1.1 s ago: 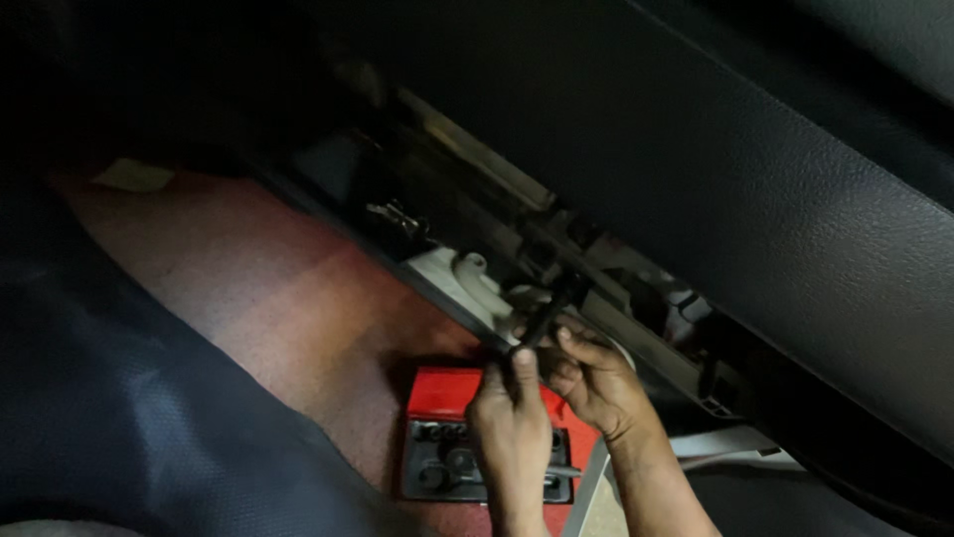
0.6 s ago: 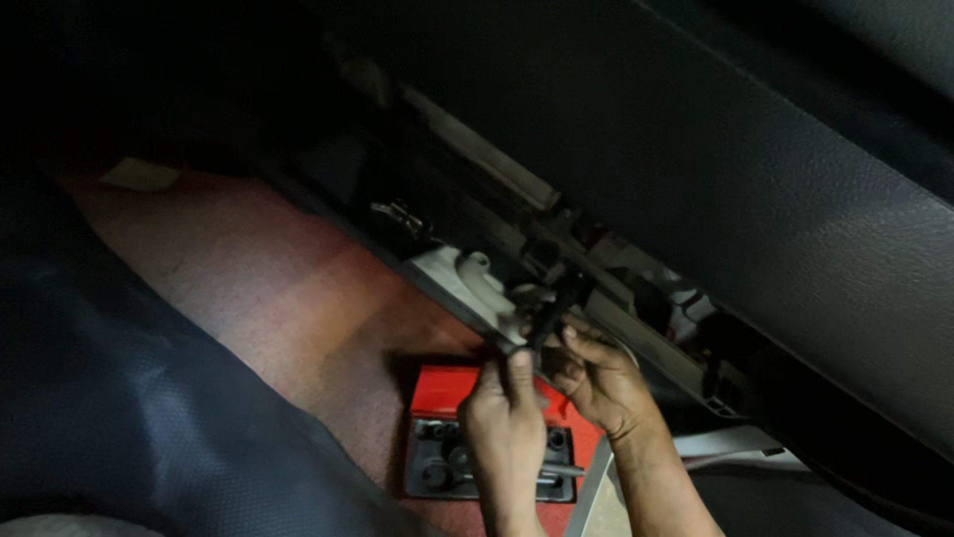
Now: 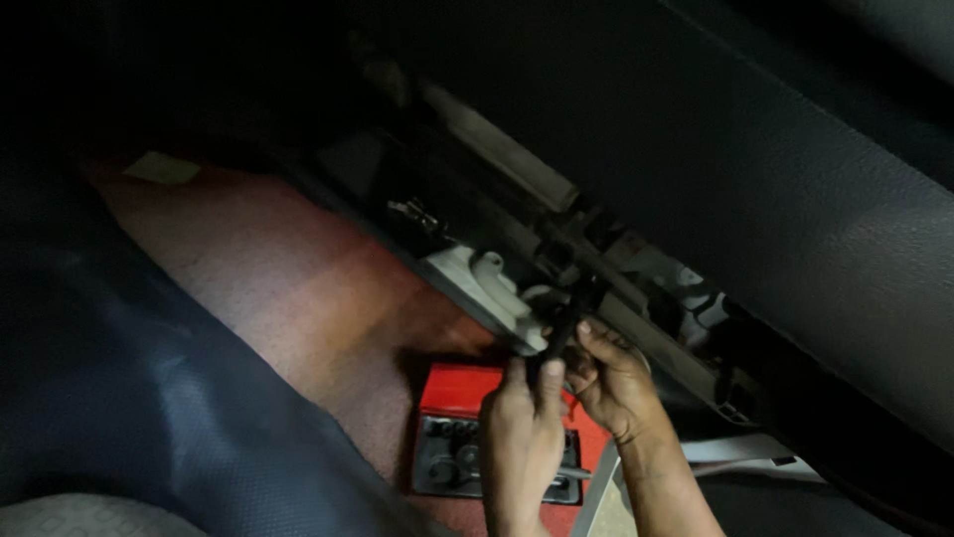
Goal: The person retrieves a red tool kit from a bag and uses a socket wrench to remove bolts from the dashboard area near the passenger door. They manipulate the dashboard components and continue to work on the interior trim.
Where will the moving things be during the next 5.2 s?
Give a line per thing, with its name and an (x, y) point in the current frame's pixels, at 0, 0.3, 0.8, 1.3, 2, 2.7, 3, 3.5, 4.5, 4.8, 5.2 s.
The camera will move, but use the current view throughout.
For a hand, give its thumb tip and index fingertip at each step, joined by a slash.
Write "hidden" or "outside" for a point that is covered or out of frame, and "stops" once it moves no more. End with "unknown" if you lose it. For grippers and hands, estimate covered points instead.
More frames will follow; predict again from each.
black socket wrench extension bar: (566, 327) (565, 320) (570, 330) (595, 413) outside outside outside outside outside outside outside
left hand: (561, 363)/(544, 363) (544, 357)/(541, 362) (552, 355)/(538, 368) (562, 317)/(558, 303) (600, 291)/(593, 279) (600, 295)/(598, 285) (602, 290)/(603, 281) (615, 280)/(603, 284) (476, 373)/(462, 379) (455, 372)/(440, 381) (515, 331)/(548, 312)
right hand: (584, 321)/(562, 318) (583, 323)/(562, 321) (584, 326)/(569, 325) (603, 396)/(577, 387) outside outside outside/(680, 523) outside/(685, 530) outside outside/(666, 534) outside/(657, 528)

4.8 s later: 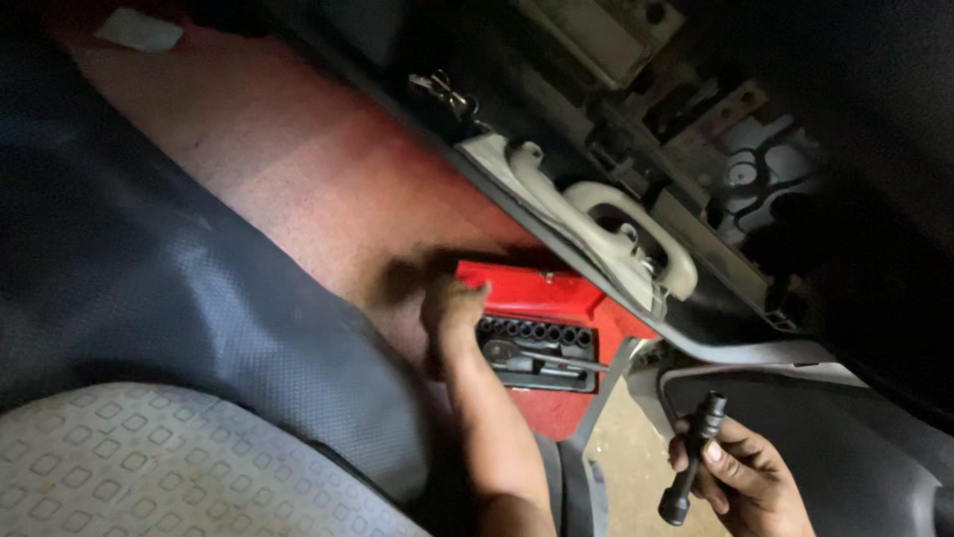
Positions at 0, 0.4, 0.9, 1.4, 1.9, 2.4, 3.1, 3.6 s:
black socket wrench extension bar: (693, 458) (685, 452) (722, 448) (582, 346) (509, 361) (410, 383) stops
left hand: (477, 268)/(461, 277) (545, 228)/(582, 209) (551, 230)/(597, 214) (411, 230)/(418, 209) (356, 276)/(364, 252) (339, 270)/(346, 251) (343, 261)/(348, 244) (445, 204)/(447, 213)
right hand: (711, 442)/(681, 424) (706, 439)/(674, 418) (731, 449)/(713, 427) (584, 352)/(589, 352) (542, 329)/(539, 313) (547, 257)/(545, 240) (564, 249)/(571, 240) (550, 226)/(561, 225)

